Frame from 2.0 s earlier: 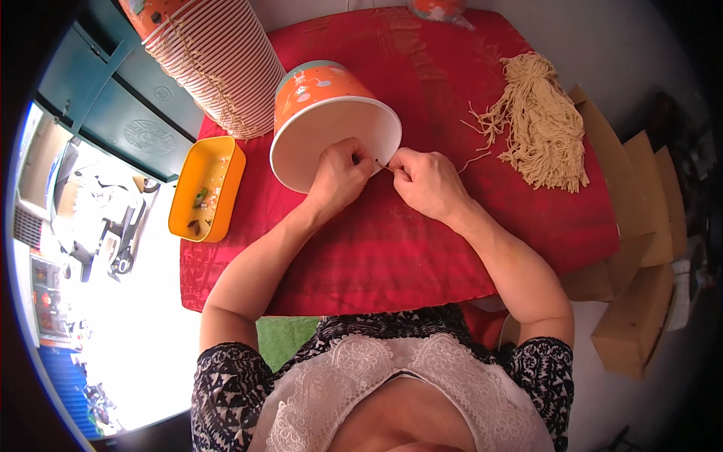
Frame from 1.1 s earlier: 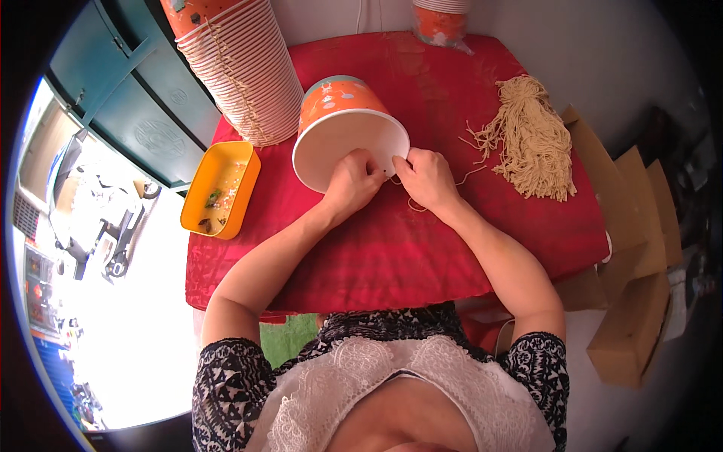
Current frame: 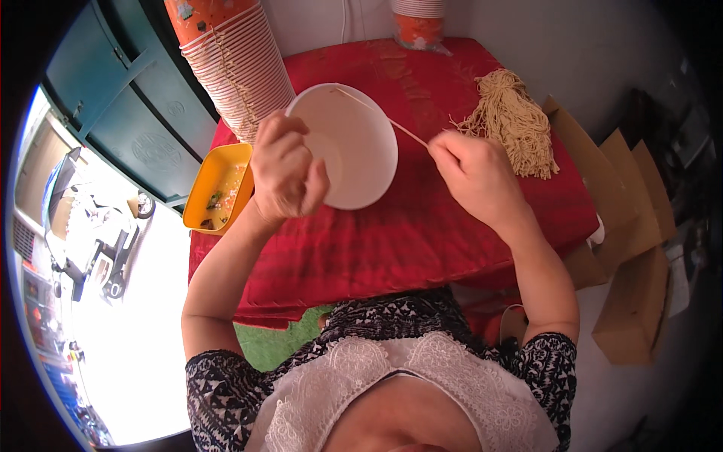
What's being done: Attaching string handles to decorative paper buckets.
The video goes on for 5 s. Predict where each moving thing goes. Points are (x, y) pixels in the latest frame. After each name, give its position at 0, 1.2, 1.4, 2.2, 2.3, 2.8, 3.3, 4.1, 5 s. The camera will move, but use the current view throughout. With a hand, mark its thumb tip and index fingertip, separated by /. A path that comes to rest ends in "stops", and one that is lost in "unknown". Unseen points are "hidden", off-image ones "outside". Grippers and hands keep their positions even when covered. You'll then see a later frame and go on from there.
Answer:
orange patterned paper bucket: (341, 146) (311, 155) (310, 156) (304, 156) (310, 167) (324, 164) stops
beige string: (407, 131) (410, 167) (409, 170) (390, 174) (385, 163) (357, 156) (354, 158) (355, 160) (361, 154)
left hand: (319, 160)/(303, 166) (386, 218)/(396, 187) (394, 215)/(395, 201) (380, 163)/(382, 161) (367, 144)/(362, 139) (326, 143)/(321, 154) (325, 152)/(326, 164) (341, 180)/(346, 180) (345, 149)/(335, 167)
right hand: (436, 149)/(438, 148) (447, 173)/(443, 199) (442, 177)/(434, 197) (402, 171)/(401, 181) (411, 156)/(408, 164) (369, 202)/(379, 210) (366, 203)/(376, 211) (355, 193)/(368, 199) (362, 180)/(369, 170)

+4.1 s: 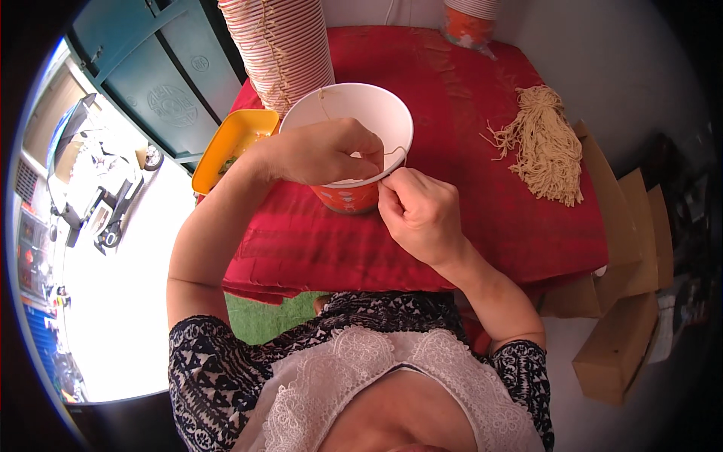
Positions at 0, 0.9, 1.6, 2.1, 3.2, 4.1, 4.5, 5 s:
orange patterned paper bucket: (348, 145) (355, 145) (383, 123) (395, 134) (387, 129) stops
beige string: (391, 151) (400, 147) (364, 137) (406, 155) (395, 159) (404, 167) (412, 158) (402, 166)
left hand: (373, 171)/(376, 171) (385, 139)/(371, 157) (417, 162)/(408, 170) (422, 186)/(422, 177) (418, 180)/(415, 178) (417, 177)/(410, 176) stops
right hand: (384, 186)/(398, 196) (394, 174)/(405, 165) (427, 165)/(433, 169) (452, 193)/(444, 186) (435, 166)/(429, 156) (435, 172)/(439, 168) (414, 190)/(411, 187) (435, 167)/(433, 162)

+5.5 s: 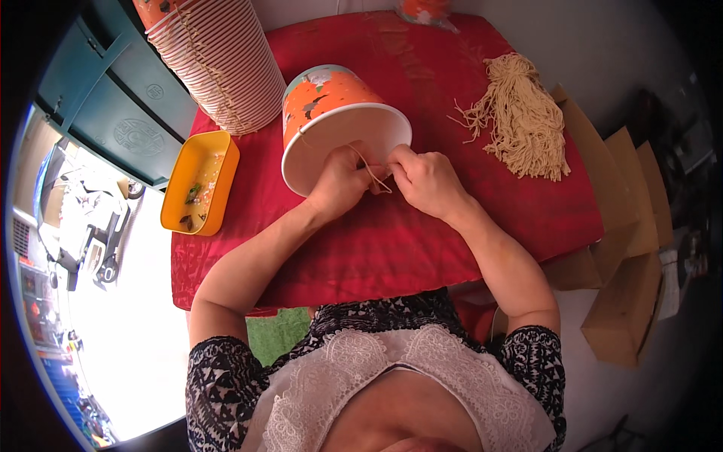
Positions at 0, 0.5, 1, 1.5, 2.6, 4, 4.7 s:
orange patterned paper bucket: (341, 128) (339, 128) (336, 128) (345, 126) (338, 126) (325, 127) (331, 125)
beige string: (365, 164) (362, 161) (361, 164) (353, 165) (347, 164) (344, 148) (353, 155)
left hand: (383, 170)/(377, 172) (380, 172)/(371, 171) (377, 179)/(373, 174) (375, 177)/(375, 174) (374, 174)/(365, 166) (358, 169)/(357, 169) (365, 160)/(369, 168)
right hand: (393, 164)/(396, 163) (387, 173)/(390, 176) (388, 167)/(391, 167) (391, 165)/(387, 159) (389, 163)/(377, 151) (387, 185)/(395, 186) (388, 180)/(392, 183)

